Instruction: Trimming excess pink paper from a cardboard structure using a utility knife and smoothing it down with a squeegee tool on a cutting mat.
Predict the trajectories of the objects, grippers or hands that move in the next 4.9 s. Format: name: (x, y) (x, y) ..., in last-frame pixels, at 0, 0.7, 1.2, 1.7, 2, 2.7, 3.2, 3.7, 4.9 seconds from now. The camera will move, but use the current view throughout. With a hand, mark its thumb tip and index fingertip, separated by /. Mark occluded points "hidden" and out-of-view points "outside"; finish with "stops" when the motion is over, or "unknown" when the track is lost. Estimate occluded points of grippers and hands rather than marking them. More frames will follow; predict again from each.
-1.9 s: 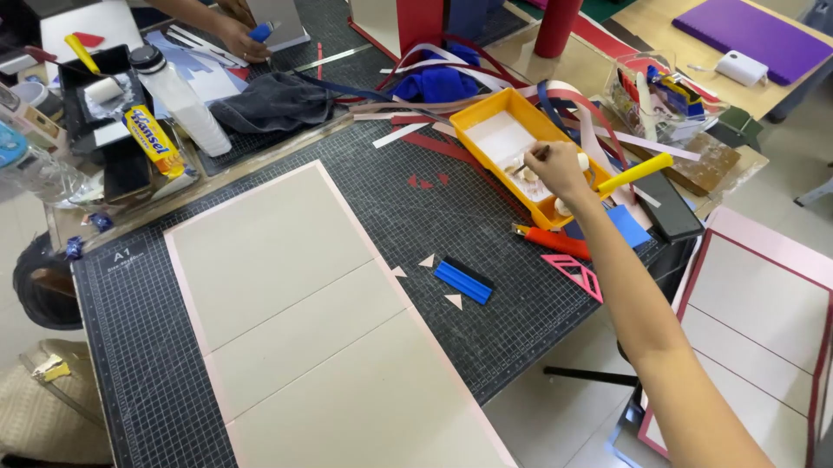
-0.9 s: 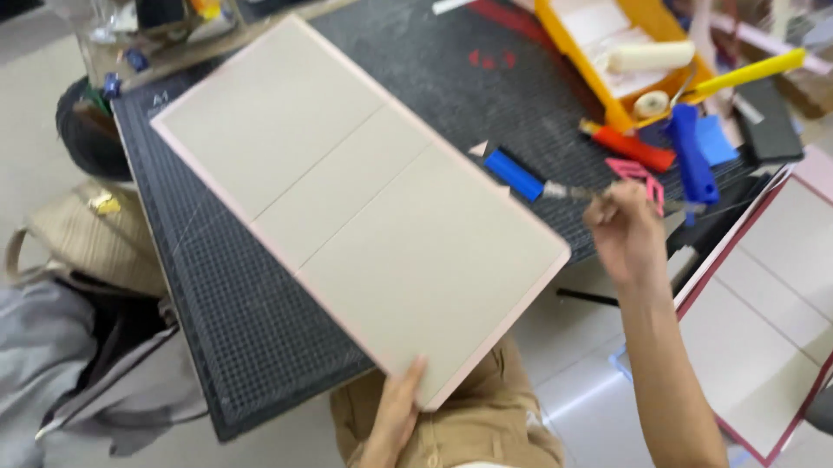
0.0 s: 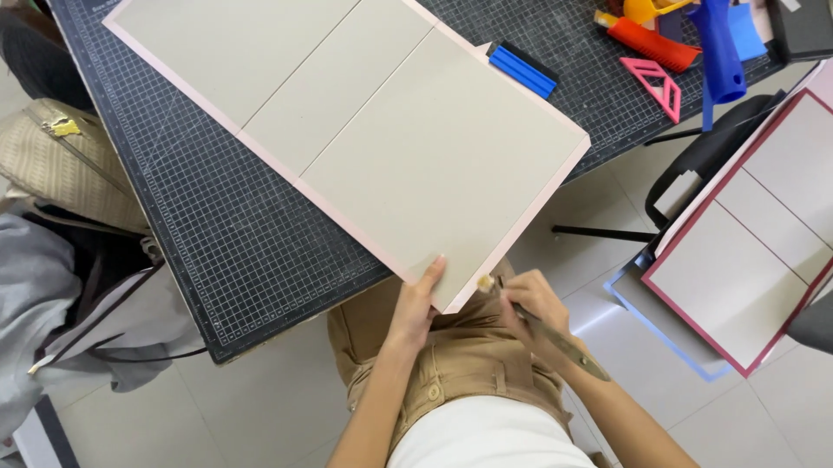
pink-covered cardboard folder: (349, 110) (348, 108) (352, 92) (355, 91) (355, 94) (353, 95) (353, 94) (357, 93) (348, 94)
wooden-handled glue brush: (544, 329) (595, 259) (638, 207) (534, 333) (526, 355) (576, 286) (590, 296) (620, 219) (620, 254)
left hand: (446, 252)/(446, 261) (433, 264)/(431, 259) (433, 266)/(436, 260) (450, 250)/(452, 252) (456, 248)/(455, 248) (461, 244)/(462, 247) (460, 247)/(463, 251) (451, 258)/(454, 260) (410, 278)/(414, 284)
right hand: (496, 297)/(496, 296) (560, 231)/(561, 240) (599, 183)/(598, 193) (492, 306)/(494, 314) (489, 325)/(487, 327) (533, 260)/(535, 266) (536, 275)/(537, 279) (571, 205)/(572, 215) (575, 249)/(567, 253)

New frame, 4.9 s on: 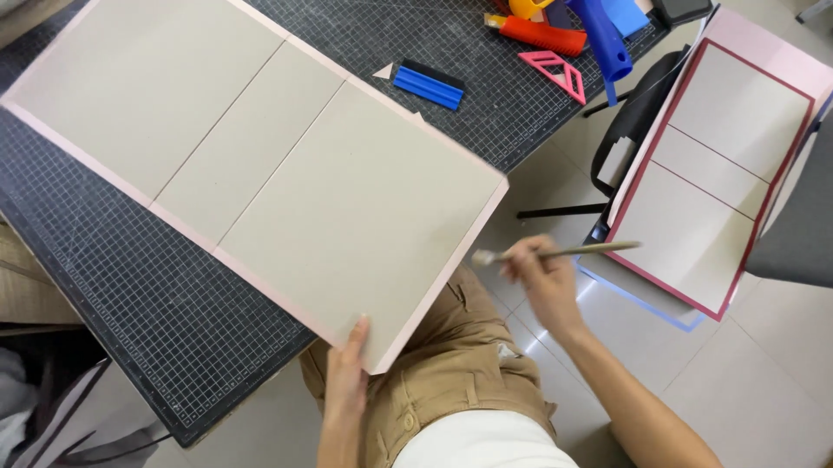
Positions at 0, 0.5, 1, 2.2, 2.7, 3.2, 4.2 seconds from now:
wooden-handled glue brush: (557, 252) (541, 251) (540, 230) (524, 220) (551, 207) (552, 210) (594, 63)
left hand: (365, 320)/(375, 320) (446, 275)/(435, 226) (436, 261)/(436, 221) (443, 272)/(437, 220) (432, 288)/(432, 224) (444, 293)/(427, 224) (334, 310)/(321, 291)
right hand: (515, 256)/(509, 261) (517, 227)/(509, 227) (512, 207)/(505, 210) (500, 211)/(492, 230) (514, 204)/(506, 220) (518, 198)/(514, 205) (554, 55)/(556, 47)

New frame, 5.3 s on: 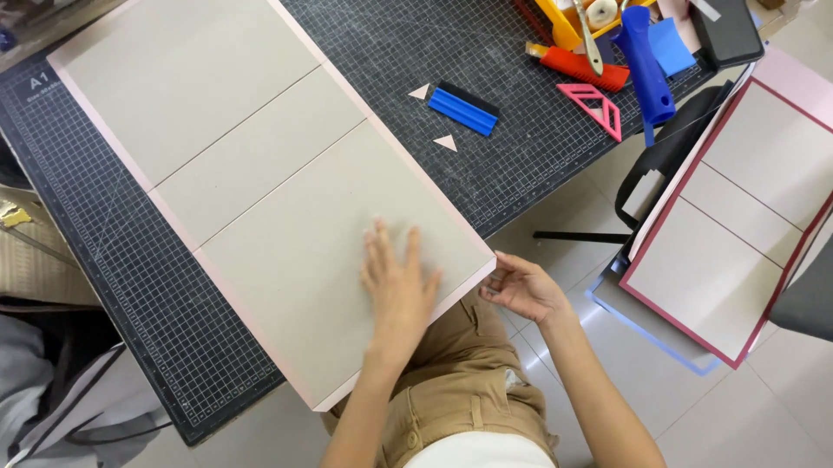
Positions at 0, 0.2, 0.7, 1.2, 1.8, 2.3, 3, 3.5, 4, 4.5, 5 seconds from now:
pink-covered cardboard folder: (264, 162) (264, 158) (266, 152) (268, 151) (268, 154) (265, 155) (256, 161) (237, 187) (226, 196) stops
left hand: (434, 274)/(410, 233) (457, 264)/(431, 212) (458, 261)/(431, 210) (458, 261)/(432, 210) (459, 261)/(433, 211) (461, 263)/(435, 212) (333, 318)/(321, 295) (270, 420)/(270, 416) (287, 407)/(286, 399) stops
right hand: (500, 255)/(487, 257) (498, 259)/(486, 260) (500, 262)/(490, 261) (501, 262)/(492, 263) (498, 260)/(491, 259) (486, 263)/(490, 269) (519, 239)/(494, 235) (359, 323)/(352, 295) (267, 400)/(237, 348) stops

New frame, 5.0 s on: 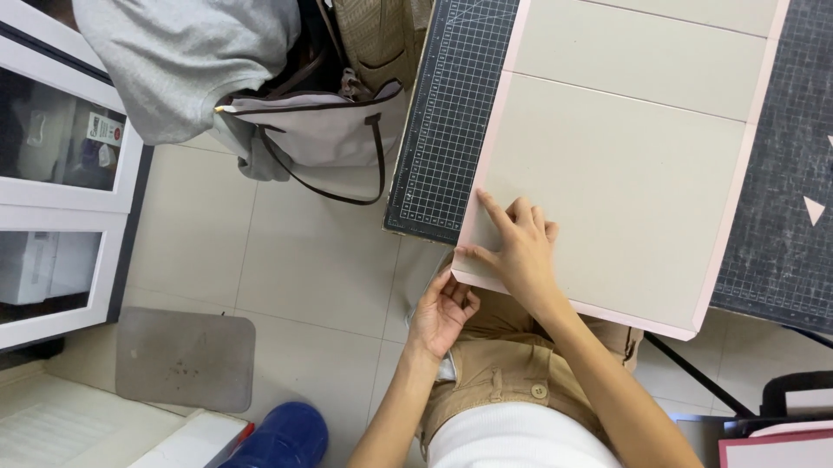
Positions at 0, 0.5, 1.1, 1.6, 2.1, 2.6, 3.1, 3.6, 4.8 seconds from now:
pink-covered cardboard folder: (630, 78) (631, 79) (637, 73) (655, 71) (660, 69) (721, 59) (693, 29) (735, 8) (726, 22)
left hand: (450, 273)/(453, 264) (451, 272)/(455, 267) (458, 270)/(457, 271) (450, 270)/(425, 253) (451, 267)/(490, 227) (653, 60)/(648, 65) (682, 13)/(674, 7) (657, 33)/(649, 38) (651, 49)/(640, 73)
right hand: (459, 254)/(480, 195) (459, 255)/(479, 196) (460, 256)/(480, 197) (522, 234)/(533, 187) outside outside outside outside (693, 11)/outside

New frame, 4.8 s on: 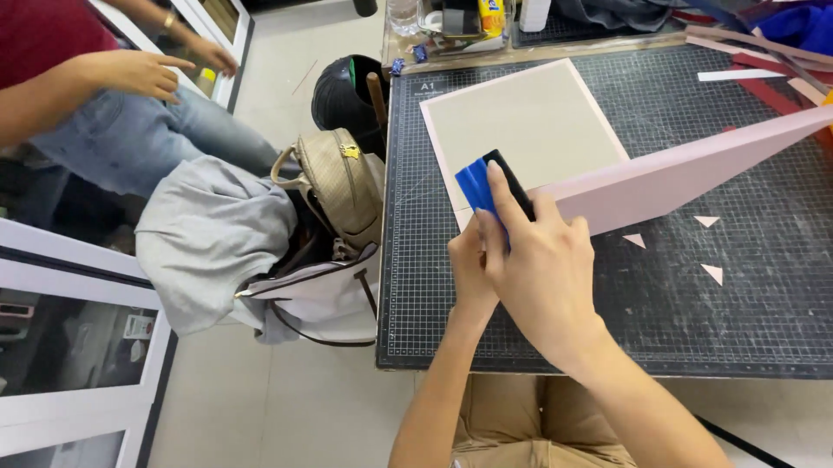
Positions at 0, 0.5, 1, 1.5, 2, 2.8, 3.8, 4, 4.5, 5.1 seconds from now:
pink-covered cardboard folder: (562, 179) (566, 191) (549, 203) (534, 201) (539, 200) (540, 197) (550, 187) (544, 186) (532, 185) (531, 182)
blue squeegee with black edge: (492, 190) outside (716, 264) (741, 270) stops
left hand: (501, 220)/(504, 231) (515, 227)/(510, 221) (456, 231)/(447, 206) (720, 241)/(728, 212) (787, 183)/(796, 190) (745, 176)/(743, 210) (594, 181)/(614, 188) (590, 178)/(597, 179) (484, 181)/(492, 184) (416, 165)/(420, 177)
right hand: (492, 213)/(500, 164) outside (725, 240)/(734, 225) (671, 237)/(686, 241) (686, 223)/(702, 218) (776, 202)/(798, 184) (776, 175)/(753, 176) (715, 166)/(699, 175) (616, 171)/(613, 182) (723, 170)/(732, 156)

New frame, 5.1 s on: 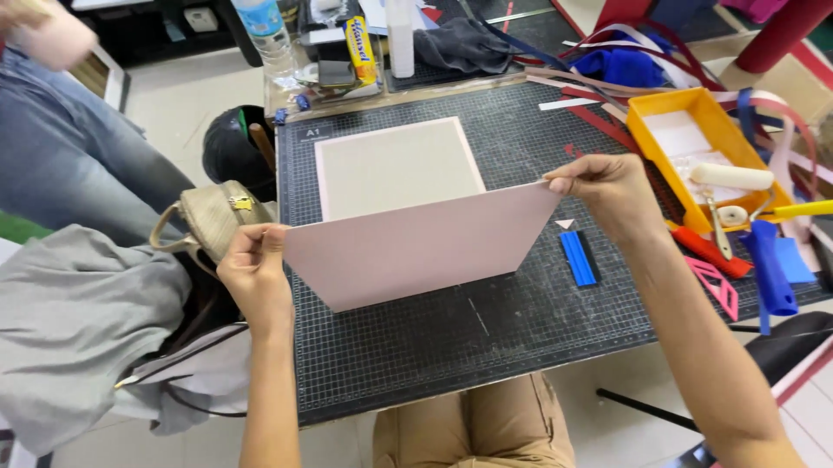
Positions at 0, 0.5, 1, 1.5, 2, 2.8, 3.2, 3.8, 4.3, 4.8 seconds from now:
pink-covered cardboard folder: (410, 214) (415, 222) (433, 223) (437, 217) (449, 222) (454, 257) (384, 305) (335, 301) (332, 285) (334, 287)
blue squeegee with black edge: (581, 257) (581, 257) (689, 188) (322, 260) (645, 124) (661, 279) (584, 230) (519, 186) (441, 157) (454, 176)
left hand: (279, 218)/(286, 228) (275, 246)/(288, 248) (363, 276)/(372, 275) (362, 269)/(379, 272) (364, 264)/(372, 262) (410, 372)/(411, 377) unknown
right hand: (542, 187)/(546, 176) (571, 212)/(583, 217) (666, 184)/(704, 152) (350, 269)/(358, 216) (619, 139)/(639, 106) (670, 251)/(657, 239) (551, 233)/(555, 221) (514, 195)/(516, 181) (450, 175)/(444, 162) (465, 187)/(455, 178)

